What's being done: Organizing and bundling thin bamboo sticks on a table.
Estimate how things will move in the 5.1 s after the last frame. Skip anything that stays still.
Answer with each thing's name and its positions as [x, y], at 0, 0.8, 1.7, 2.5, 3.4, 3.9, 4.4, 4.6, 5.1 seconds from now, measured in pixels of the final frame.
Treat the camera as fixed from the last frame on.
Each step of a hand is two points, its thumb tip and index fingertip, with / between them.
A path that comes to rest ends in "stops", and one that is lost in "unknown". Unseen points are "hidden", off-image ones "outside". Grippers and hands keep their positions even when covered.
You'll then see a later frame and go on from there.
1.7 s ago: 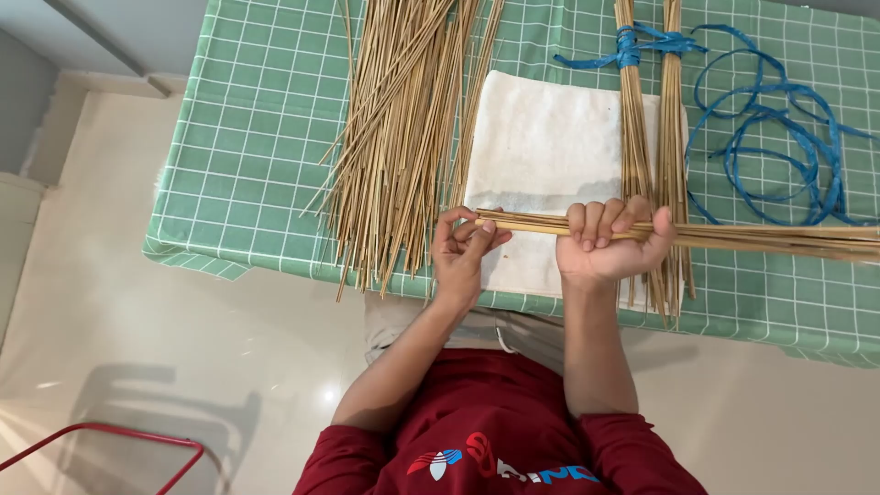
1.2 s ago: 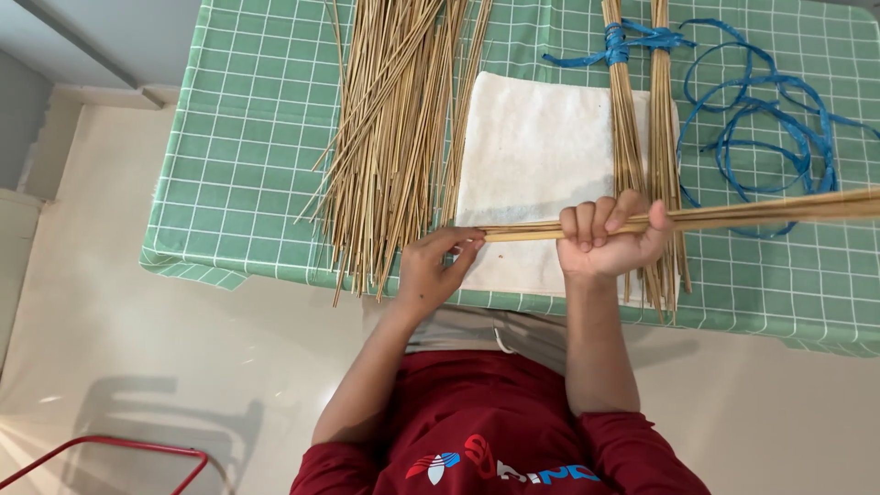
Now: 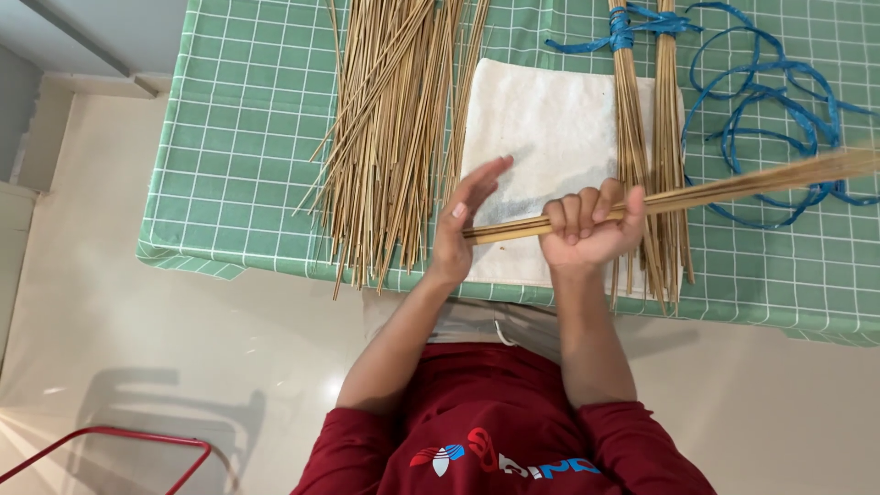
untied bunch of bamboo sticks: [674, 201] [665, 196] [637, 174] [639, 176] [637, 182] [652, 178] [680, 201] [685, 208] [694, 217]
single thin bamboo stick: hidden hidden hidden [393, 77] [637, 176] hidden hidden hidden hidden
left hand: [458, 205]/[499, 159] [445, 203]/[502, 172] [457, 186]/[461, 174] [350, 162]/[349, 144] [472, 215]/[476, 196] [478, 218]/[481, 205] [480, 229]/[473, 184] [482, 224]/[475, 182] [505, 231]/[469, 180]
right hand: [641, 191]/[602, 219] [628, 191]/[602, 221] [598, 173]/[581, 204] [592, 173]/[578, 202] [606, 166]/[576, 174] [630, 168]/[593, 195] [648, 173]/[611, 206] [655, 175]/[618, 213] [653, 179]/[623, 222]

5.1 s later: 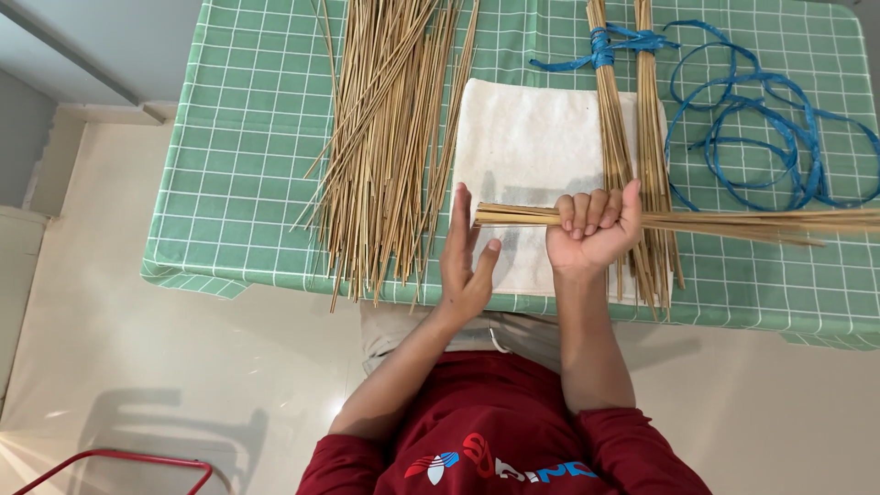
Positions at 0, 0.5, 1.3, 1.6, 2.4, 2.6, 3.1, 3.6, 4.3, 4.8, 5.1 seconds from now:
untied bunch of bamboo sticks: [674, 221] [671, 226] [676, 223] [676, 222] [678, 235] [681, 235] [682, 234] [675, 231] [668, 211] [664, 211] [660, 208]
left hand: [492, 239]/[455, 191] [504, 243]/[469, 191] [478, 225]/[457, 186] [478, 226]/[481, 211] [508, 250]/[483, 198] [509, 251]/[458, 192] [507, 255]/[480, 194] [493, 246]/[477, 193] [383, 182]/[385, 167] [376, 176]/[368, 148] [367, 177]/[363, 157]
right hand: [634, 186]/[607, 228] [631, 187]/[608, 229] [637, 190]/[616, 231] [634, 191]/[615, 231] [648, 196]/[619, 238] [660, 199]/[631, 239] [666, 202]/[635, 241] [655, 198]/[625, 239] [617, 183]/[600, 223] [599, 186]/[586, 221] [595, 185]/[583, 221]

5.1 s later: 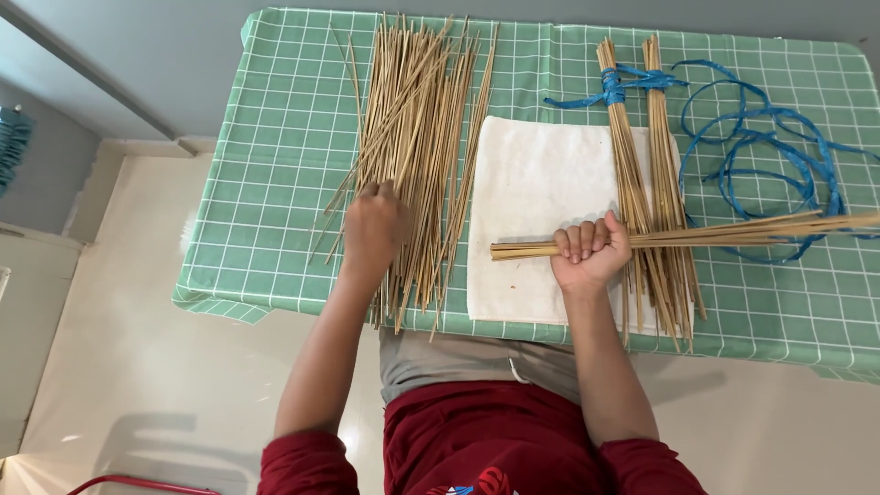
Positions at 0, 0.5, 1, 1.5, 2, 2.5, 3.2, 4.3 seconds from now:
untied bunch of bamboo sticks: [677, 238] [668, 228] [677, 225] [681, 204] [687, 229] [684, 237] [677, 238] [678, 262]
single thin bamboo stick: [408, 110] [506, 136] [672, 207] hidden hidden hidden hidden hidden
left hand: [390, 207]/[386, 188] [443, 236]/[445, 219] [539, 250]/[541, 244] [548, 260]/[553, 257] [462, 225]/[522, 223] [439, 238]/[499, 232] [468, 257]/[524, 238] [481, 235]/[508, 275]
right hand: [610, 215]/[599, 250] [610, 209]/[597, 243] [614, 205]/[589, 232] [639, 216]/[597, 236] [649, 211]/[617, 244] [641, 216]/[620, 254] [613, 219]/[596, 256] [651, 233]/[621, 265]

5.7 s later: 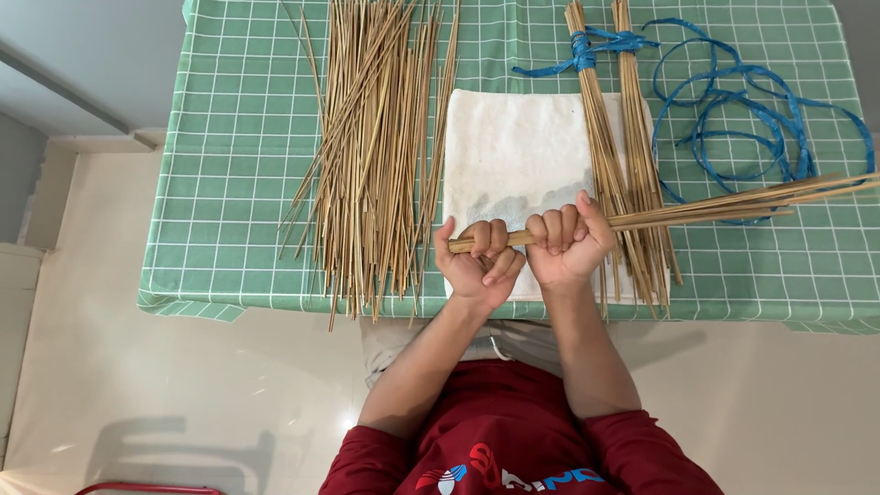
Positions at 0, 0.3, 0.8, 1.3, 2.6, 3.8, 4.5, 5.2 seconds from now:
untied bunch of bamboo sticks: [649, 219] [647, 217] [643, 213] [640, 202] [633, 188] [632, 189] [648, 179] [638, 181]
single thin bamboo stick: hidden hidden hidden hidden [400, 107] [404, 105] [656, 184] [654, 201]
left hand: [450, 223]/[469, 256] [454, 221]/[470, 256] [454, 226]/[466, 257] [447, 225]/[491, 218] [381, 205]/[391, 197] [377, 211]/[380, 179] [504, 236]/[514, 235] [508, 241]/[517, 239]
right hand: [581, 196]/[582, 239] [581, 197]/[583, 240] [577, 195]/[577, 238] [589, 189]/[586, 232] [570, 182]/[573, 221] [566, 180]/[565, 219] [573, 177]/[553, 217] [635, 208]/[570, 225]

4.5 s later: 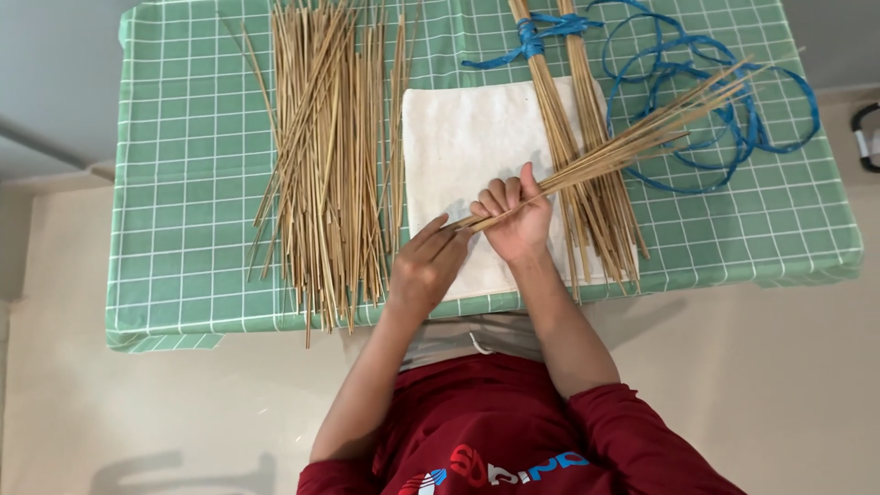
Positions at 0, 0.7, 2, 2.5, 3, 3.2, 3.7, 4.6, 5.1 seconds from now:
untied bunch of bamboo sticks: [600, 161] [590, 164] [609, 186] [607, 190] [599, 177] [593, 171] [591, 172] [612, 166] [607, 184]
single thin bamboo stick: hidden hidden hidden hidden hidden hidden [373, 110] [608, 153] hidden
left hand: [466, 233]/[475, 231] [471, 238]/[480, 234] [394, 214]/[468, 192] [398, 235]/[460, 192] [359, 192]/[351, 185] [313, 207]/[308, 210] [294, 212]/[298, 210] [458, 231]/[458, 231] [435, 211]/[478, 192]
right hand: [530, 165]/[516, 207] [592, 190]/[532, 213] [561, 174]/[552, 220] [547, 181]/[546, 222] [534, 177]/[538, 214] [525, 175]/[530, 211] [529, 169]/[529, 206] [567, 169]/[535, 204] [559, 175]/[548, 220]

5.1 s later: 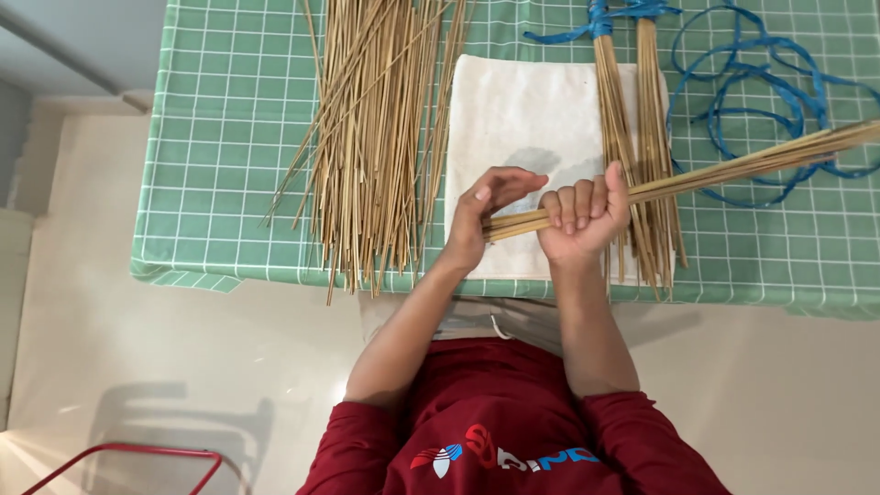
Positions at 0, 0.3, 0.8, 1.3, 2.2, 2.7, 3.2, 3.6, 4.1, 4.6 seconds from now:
untied bunch of bamboo sticks: [674, 184] [670, 191] [677, 193] [670, 186] [638, 174] [640, 173] [649, 165] [657, 163] [651, 162] [679, 159]
single thin bamboo stick: hidden hidden hidden hidden hidden [377, 87] [463, 82] [697, 111] [666, 113] hidden
left hand: [486, 188]/[531, 174] [467, 181]/[521, 174] [455, 188]/[527, 170] [479, 192]/[528, 175] [396, 209]/[386, 199] [350, 200]/[338, 175] [396, 199]/[391, 171] [509, 214]/[505, 197] [511, 211]/[510, 195] [498, 200]/[497, 188]
right hand: [618, 169]/[597, 214] [610, 171]/[594, 219] [609, 186]/[608, 225] [588, 190]/[590, 223] [571, 174]/[574, 207] [568, 174]/[571, 207] [572, 165]/[571, 201] [583, 154]/[564, 192] [614, 165]/[558, 162] [611, 157]/[577, 190]

